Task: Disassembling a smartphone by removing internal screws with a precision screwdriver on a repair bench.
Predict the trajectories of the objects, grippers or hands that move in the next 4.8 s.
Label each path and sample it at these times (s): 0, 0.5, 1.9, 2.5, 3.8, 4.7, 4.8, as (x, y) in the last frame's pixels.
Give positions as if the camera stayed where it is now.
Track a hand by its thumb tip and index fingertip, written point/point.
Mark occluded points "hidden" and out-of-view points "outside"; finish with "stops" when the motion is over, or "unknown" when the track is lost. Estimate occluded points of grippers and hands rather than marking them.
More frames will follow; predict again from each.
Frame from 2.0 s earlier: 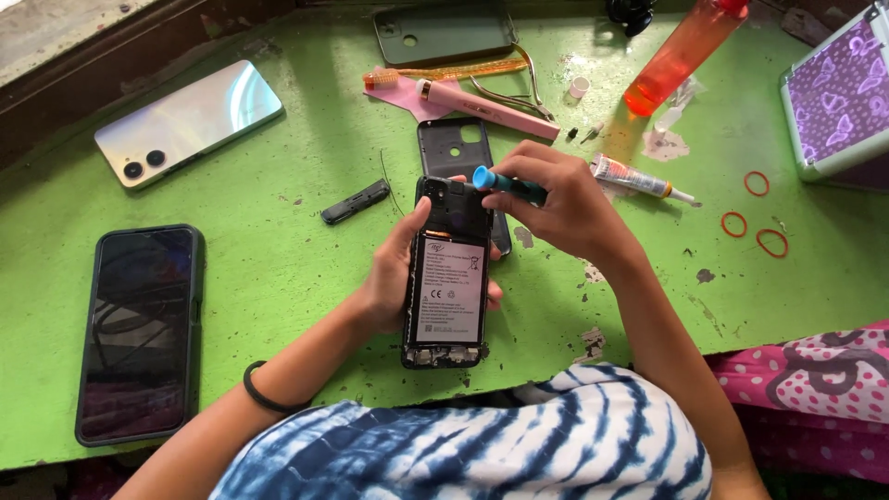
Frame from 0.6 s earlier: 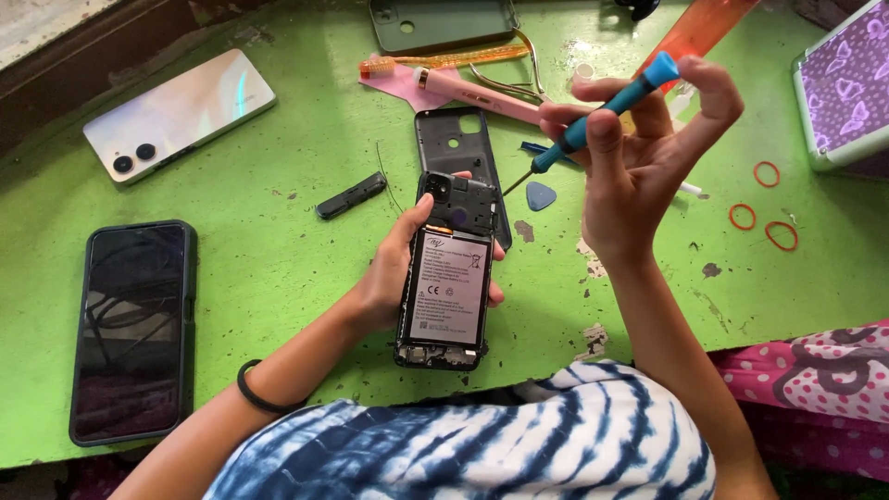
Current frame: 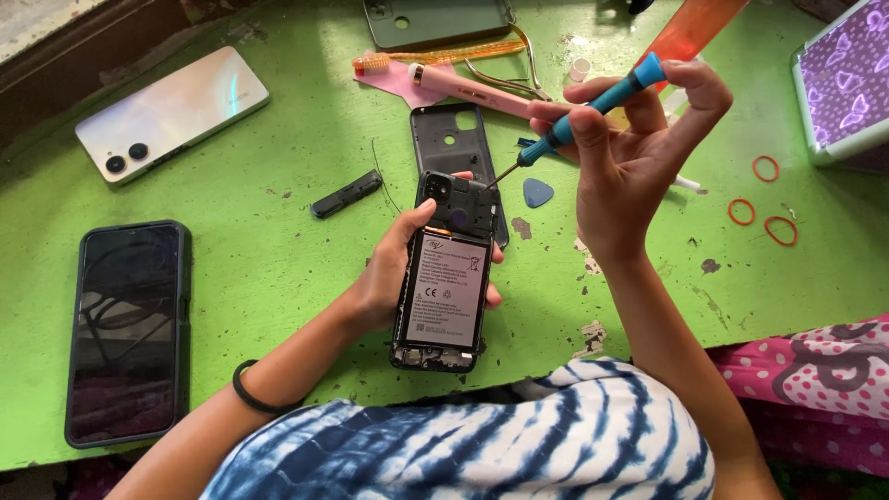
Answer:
blue precision screwdriver: (575, 124) (569, 124) (538, 146) (554, 148) (531, 139) stops
left hand: (432, 202)/(478, 182) (432, 200)/(479, 180) (404, 183)/(469, 177) stops
right hand: (579, 107)/(652, 83) (574, 110)/(645, 86) (544, 154)/(604, 116) (540, 168)/(634, 117) (533, 148)/(592, 108) (540, 169)/(611, 99) (509, 173)/(609, 100)

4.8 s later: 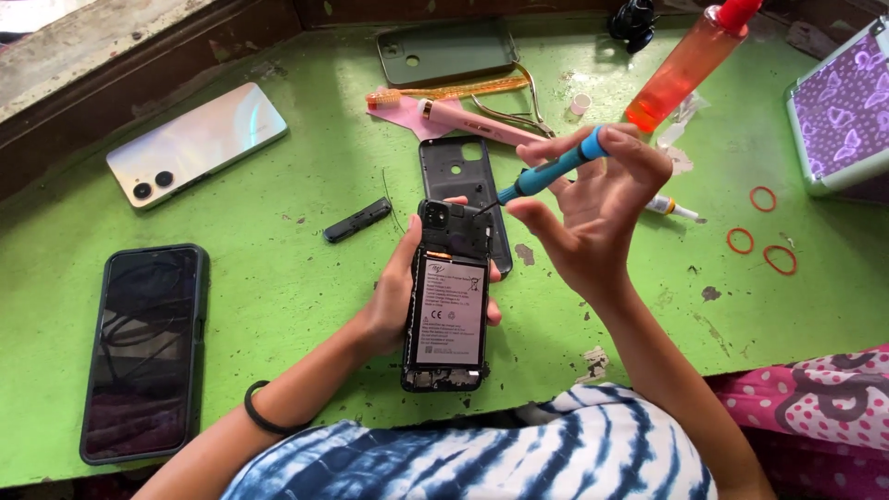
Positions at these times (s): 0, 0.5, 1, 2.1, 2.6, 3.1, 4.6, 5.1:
opened black smartphone with exposed battery: (449, 297) (449, 297) (449, 297) (450, 296) (451, 297) (451, 294) (461, 310) (429, 277)
blue precision screwdriver: (539, 178) (542, 180) (543, 175) (534, 162) (537, 167) (569, 155) (493, 236) (522, 198)
black plastic motherboard cover: (454, 228) (455, 228) (454, 227) (456, 227) (460, 230) (459, 226) (463, 249) (429, 206)
left hand: (414, 217)/(471, 205) (414, 217)/(471, 205) (414, 216)/(471, 205) (417, 216)/(472, 206) (418, 217)/(479, 204) (417, 217)/(489, 215) (417, 248)/(491, 256) (372, 200)/(440, 177)
right hand: (514, 207)/(605, 144) (506, 201)/(605, 150) (518, 189)/(593, 131) (534, 173)/(600, 114) (521, 196)/(599, 119) (558, 173)/(594, 100) (487, 244)/(496, 227) (510, 209)/(516, 203)

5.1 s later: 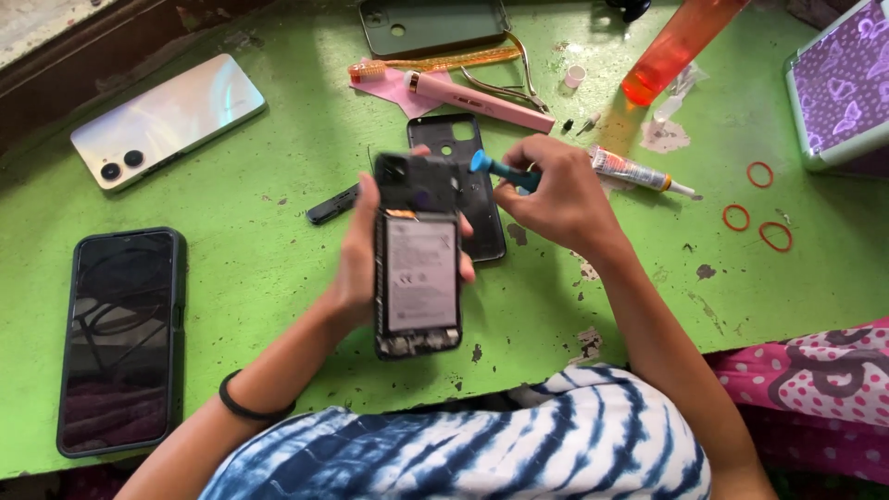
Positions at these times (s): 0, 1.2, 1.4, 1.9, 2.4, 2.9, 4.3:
opened black smartphone with exposed battery: (418, 257) (431, 277) (435, 280) stops
blue precision screwdriver: (514, 174) (546, 133) (513, 155) (508, 158) (504, 160) (504, 181) (494, 182)
black plastic motherboard cover: (417, 182) (438, 204) (445, 209) (446, 209) (446, 211) (449, 222) (444, 217)
left hand: (355, 176)/(428, 151) (387, 193)/(461, 176) (393, 195)/(468, 183) (401, 195)/(467, 187) (400, 196)/(466, 189) (412, 206)/(470, 200) (386, 201)/(485, 250)
right hand: (502, 185)/(508, 179) (562, 123)/(691, 38) (519, 159)/(592, 103) (510, 165)/(583, 119) (505, 168)/(582, 127) (492, 198)/(590, 142) (492, 198)/(562, 153)

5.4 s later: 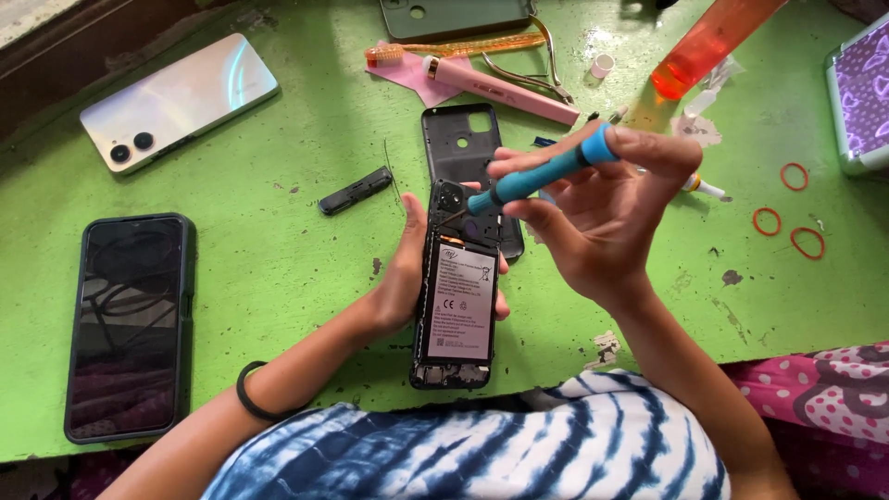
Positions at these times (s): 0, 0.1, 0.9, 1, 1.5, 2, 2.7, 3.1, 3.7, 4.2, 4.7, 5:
left hand: (406, 199)/(486, 192) (409, 197)/(505, 242) (405, 195)/(483, 190) (407, 196)/(484, 194) (408, 198)/(484, 192) (408, 198)/(485, 190) (410, 197)/(483, 186) (410, 199)/(480, 188) (411, 195)/(506, 254) (408, 194)/(501, 227) (410, 195)/(506, 251) (412, 199)/(494, 202)
right hand: (508, 201)/(610, 153) (524, 201)/(604, 153) (541, 188)/(617, 152) (530, 206)/(621, 160) (510, 203)/(613, 150) (512, 199)/(627, 149) (531, 200)/(616, 137) (539, 212)/(636, 140) (500, 200)/(610, 156) (515, 193)/(607, 142) (536, 192)/(611, 144) (506, 196)/(617, 137)

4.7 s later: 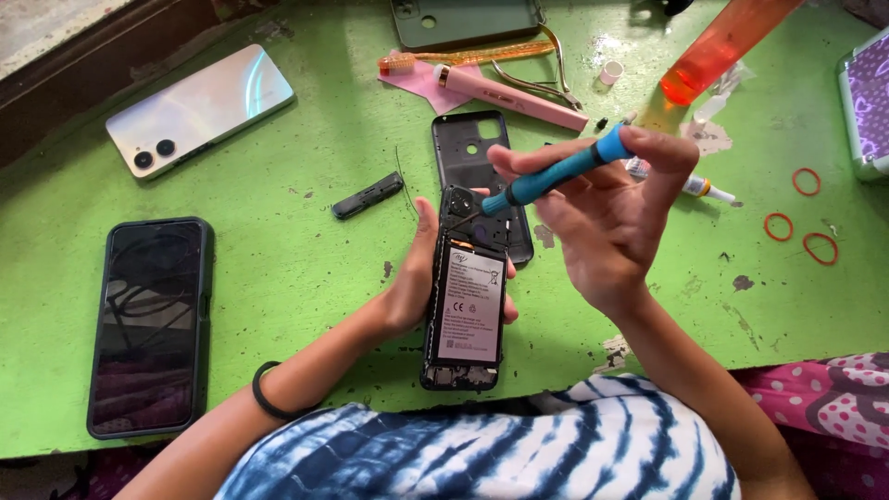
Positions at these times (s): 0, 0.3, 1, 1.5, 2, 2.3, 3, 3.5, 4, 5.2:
blue precision screwdriver: (536, 182) (544, 176) (539, 191) (545, 186) (536, 176) (535, 175) (537, 188) (529, 189) (533, 177) (576, 157)
left hand: (421, 200)/(515, 255) (424, 204)/(503, 207) (424, 204)/(517, 265) (421, 202)/(494, 194) (417, 199)/(494, 195) (418, 201)/(513, 229) (420, 199)/(496, 198) (418, 195)/(494, 191) (417, 196)/(513, 275) (422, 197)/(511, 214)
right hand: (544, 197)/(617, 151) (515, 201)/(624, 143) (533, 236)/(621, 152) (523, 198)/(639, 159) (519, 202)/(619, 145) (505, 219)/(616, 136) (540, 215)/(619, 170) (525, 209)/(603, 169) (548, 190)/(608, 147) (544, 164)/(669, 121)

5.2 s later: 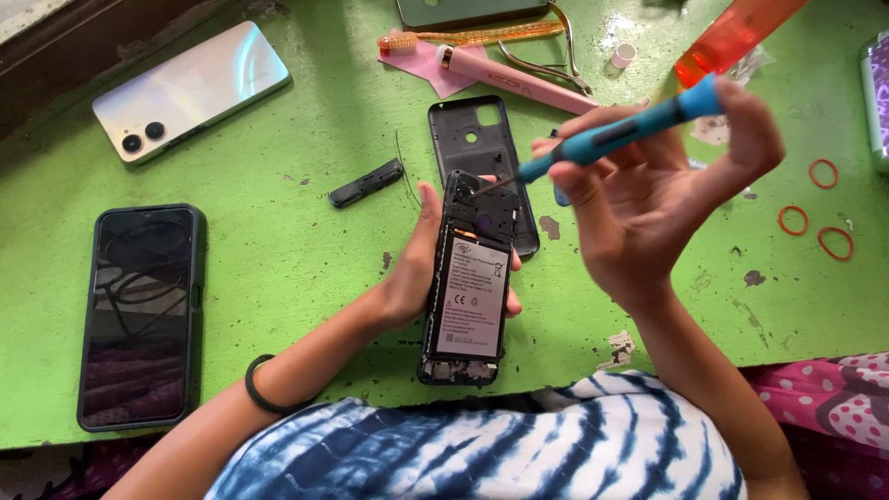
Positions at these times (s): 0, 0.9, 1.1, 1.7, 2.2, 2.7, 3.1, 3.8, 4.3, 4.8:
opened black smartphone with exposed battery: (469, 281) (437, 243) (436, 247) (436, 240) (458, 267) (463, 278) (465, 279) (454, 264) (453, 260) (453, 250)
blue precision screwdriver: (590, 144) (590, 107) (590, 106) (595, 106) (559, 168) (531, 189) (531, 188) (675, 161) (698, 141) (558, 142)
black plastic motherboard cover: (481, 206) (433, 166) (433, 168) (433, 163) (471, 193) (483, 204) (484, 206) (636, 161) (678, 217) (678, 217)
left hand: (422, 186)/(516, 204) (402, 156)/(499, 183) (404, 160)/(495, 181) (404, 157)/(490, 176) (409, 175)/(512, 226) (421, 184)/(528, 224) (425, 186)/(533, 226) (399, 168)/(523, 205) (396, 166)/(515, 193) (401, 180)/(509, 203)
right hand: (553, 152)/(699, 104) (559, 116)/(669, 51) (560, 115)/(669, 51) (570, 108)/(689, 50) (499, 187)/(508, 148) (495, 244)/(499, 173) (493, 241)/(498, 173) (613, 199)/(650, 167) (663, 160)/(677, 120) (509, 129)/(496, 122)

